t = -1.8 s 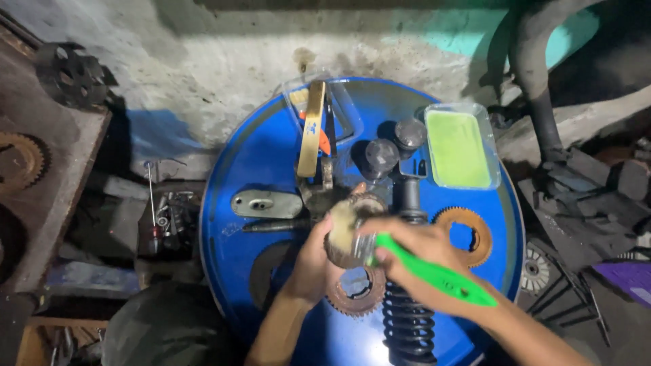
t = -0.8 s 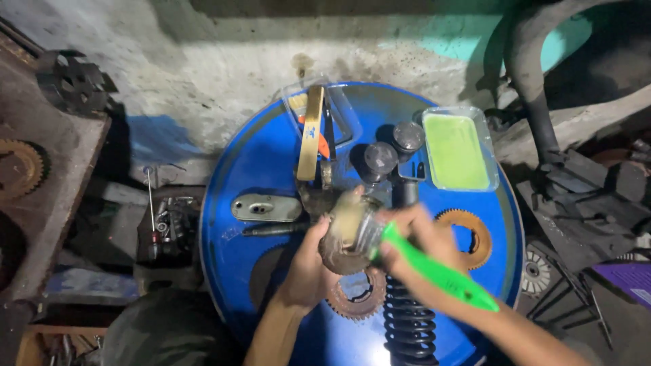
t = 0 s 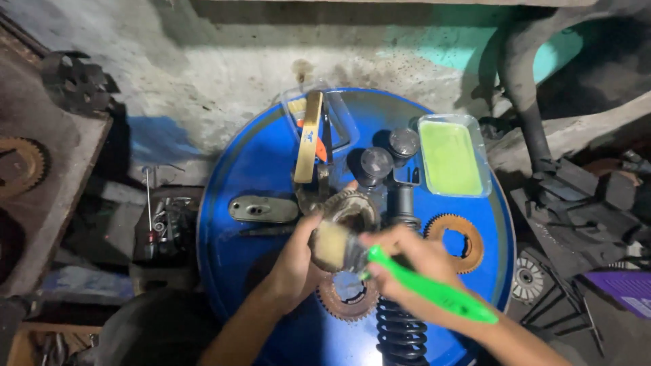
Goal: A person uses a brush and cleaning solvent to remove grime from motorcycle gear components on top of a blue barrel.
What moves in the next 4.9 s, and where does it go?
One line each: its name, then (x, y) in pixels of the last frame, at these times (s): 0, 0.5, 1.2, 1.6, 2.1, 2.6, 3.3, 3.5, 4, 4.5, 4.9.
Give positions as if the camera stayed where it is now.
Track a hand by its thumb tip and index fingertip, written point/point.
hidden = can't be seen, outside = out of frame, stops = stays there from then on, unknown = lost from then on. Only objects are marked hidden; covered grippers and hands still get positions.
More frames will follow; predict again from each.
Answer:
green-handled paintbrush: (402, 278) (419, 237) (411, 248) (389, 274) (425, 229) (389, 269) (412, 249) (384, 285) (417, 232) (379, 286) (407, 265)
left hand: (321, 207)/(356, 186) (326, 203)/(368, 219) (335, 199)/(369, 195) (338, 198)/(370, 206) (332, 201)/(369, 218) (331, 198)/(365, 190) (332, 199)/(369, 220) (331, 196)/(363, 215) (330, 193)/(370, 207) (325, 188)/(363, 195) (337, 190)/(373, 190)
right hand: (376, 263)/(366, 243) (393, 217)/(399, 218) (390, 223)/(388, 224) (360, 256)/(354, 249) (403, 206)/(407, 203) (360, 253)/(362, 255) (386, 223)/(394, 229) (353, 264)/(350, 251) (395, 206)/(398, 200) (351, 270)/(349, 260) (377, 265)/(358, 254)

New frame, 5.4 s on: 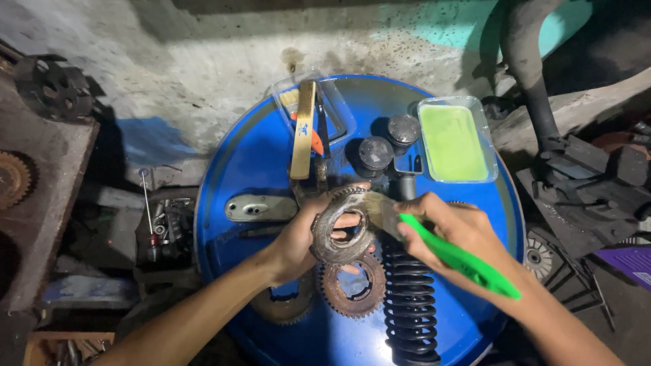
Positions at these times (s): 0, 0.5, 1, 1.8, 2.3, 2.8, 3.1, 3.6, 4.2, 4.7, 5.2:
grimy steel gear: (344, 225) (344, 222) (342, 224) (337, 222) (334, 221) (328, 212) (333, 214) (337, 230) (340, 225) (347, 235) (341, 238)
green-handled paintbrush: (435, 244) (394, 284) (447, 239) (417, 271) (432, 243) (425, 255) (408, 273) (428, 245) (398, 286) (481, 228) (438, 249)
left hand: (332, 189)/(371, 187) (327, 191)/(365, 185) (329, 193)/(366, 184) (316, 188)/(360, 180) (336, 190)/(360, 186) (337, 184)/(329, 163) (320, 191)/(348, 168) (318, 197)/(362, 191) (318, 196)/(361, 187) (338, 216)/(371, 190) (347, 241)/(377, 194)
right hand: (402, 230)/(414, 224) (364, 275)/(359, 257) (416, 228)/(415, 218) (383, 269)/(385, 269) (402, 228)/(401, 216) (392, 240)/(395, 239) (371, 258)/(375, 258) (396, 223)/(390, 213) (363, 274)/(348, 263) (439, 207)/(449, 188) (396, 243)/(403, 223)

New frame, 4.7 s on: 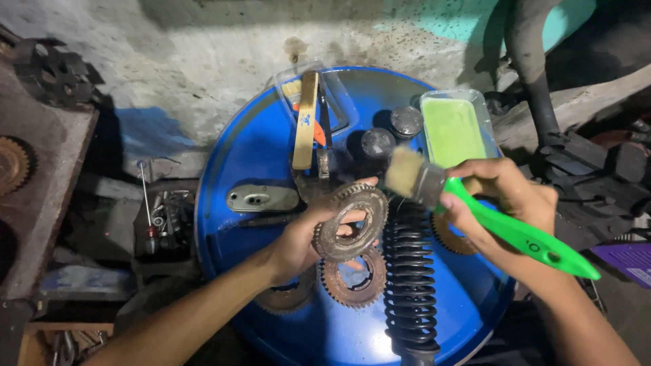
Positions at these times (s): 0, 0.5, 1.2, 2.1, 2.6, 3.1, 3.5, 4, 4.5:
grimy steel gear: (351, 223) (346, 225) (350, 212) (334, 192) (315, 191) (320, 201) (317, 200) (315, 216) (321, 232)
green-handled paintbrush: (486, 217) (442, 236) (472, 202) (395, 272) (529, 125) (515, 160) (497, 186) (484, 195) (488, 194)
left hand: (344, 203)/(375, 180) (353, 227)/(382, 183) (352, 203)/(368, 191) (326, 177)/(346, 176) (301, 170)/(317, 164) (305, 178)/(310, 172) (303, 179)/(312, 170) (310, 191)/(318, 185) (318, 206)/(339, 209)
right hand: (444, 196)/(455, 177) (401, 230)/(408, 211) (430, 205)/(436, 187) (371, 268)/(369, 257) (529, 111)/(529, 116) (526, 130)/(524, 147) (511, 168)/(502, 177) (501, 185)/(520, 208) (358, 116)/(366, 115)

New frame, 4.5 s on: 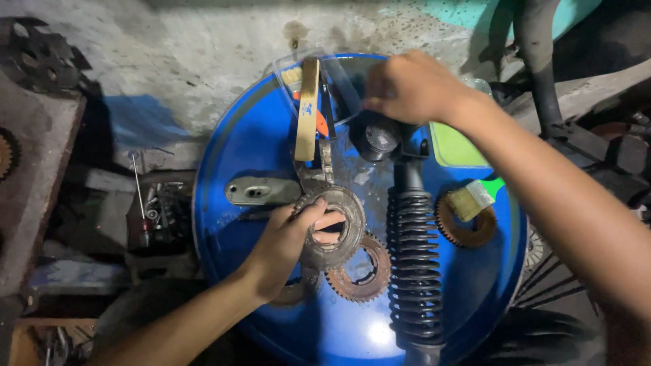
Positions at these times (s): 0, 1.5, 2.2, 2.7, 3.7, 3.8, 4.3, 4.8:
grimy steel gear: (328, 227) (333, 219) (346, 220) (345, 202) (361, 205) stops
small black scrub brush: (328, 108) (505, 127) (519, 140) (448, 162) (406, 180) (402, 182) stops
left hand: (325, 199)/(345, 202) (328, 189)/(346, 184) (336, 194)/(358, 197) (321, 181)/(352, 175) (343, 167)/(376, 176) (350, 172)/(380, 176) (374, 174)/(371, 158) (379, 175)/(377, 163)
right hand: (363, 105)/(371, 104) (518, 138)/(505, 124) (527, 154)/(513, 136) (444, 174)/(430, 153) (399, 191)/(400, 198) (389, 190)/(390, 195) (400, 179)/(396, 192) (398, 180)/(390, 190)

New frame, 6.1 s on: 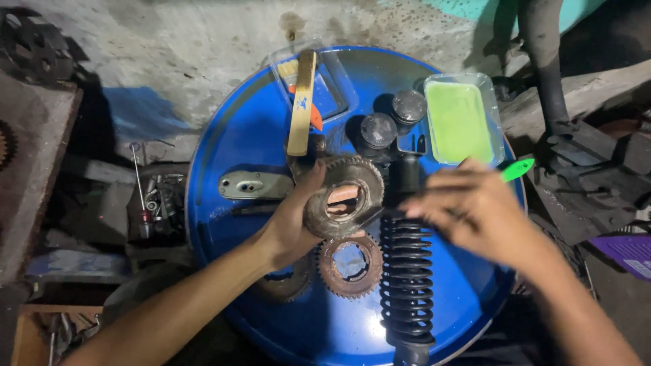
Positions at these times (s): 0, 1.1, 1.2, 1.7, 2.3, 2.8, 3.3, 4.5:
grimy steel gear: (344, 197) (344, 196) (340, 196) (360, 212) (359, 221) (350, 202) (354, 197) (347, 196)
small black scrub brush: (399, 206) (407, 199) (398, 207) (397, 196) (414, 193) (491, 128) (488, 134) (493, 126)
left hand: (321, 164)/(368, 174) (362, 216)/(357, 165) (306, 158)/(356, 161) (321, 192)/(357, 164) (363, 221)/(375, 174) (358, 188)/(359, 179) (349, 169)/(354, 169) (337, 205)/(338, 163)
right hand: (414, 213)/(403, 210) (415, 205)/(412, 199) (409, 211)/(401, 200) (440, 214)/(412, 191) (439, 199)/(420, 186) (500, 133)/(494, 121) (500, 143)/(494, 129) (508, 136)/(501, 125)

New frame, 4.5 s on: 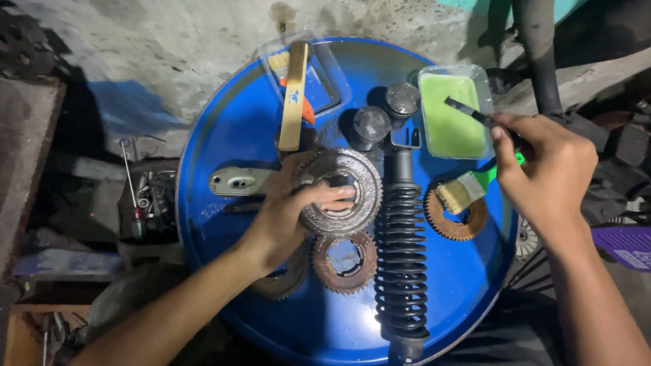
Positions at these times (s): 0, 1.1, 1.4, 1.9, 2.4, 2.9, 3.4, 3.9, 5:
grimy steel gear: (339, 192) (345, 200) (347, 207) (349, 206) (346, 210) (342, 209) stops
small black scrub brush: (486, 120) (387, 183) (389, 185) (385, 185) (379, 190) (391, 190) (368, 190) (365, 196) (360, 200)
left hand: (329, 202)/(329, 159) (328, 184)/(341, 164) (331, 189)/(346, 176) (339, 180)/(354, 167) (333, 185)/(348, 173) (323, 196)/(338, 179) (312, 195)/(324, 178) (325, 199)/(331, 174) (317, 204)/(324, 180)
right hand: (501, 130)/(494, 119) (403, 189)/(392, 178) (405, 189)/(401, 183) (398, 192)/(391, 193) (390, 195)/(381, 188) (402, 194)/(396, 190) (381, 207)/(368, 198) (377, 206)/(375, 208) (366, 206)/(357, 203)

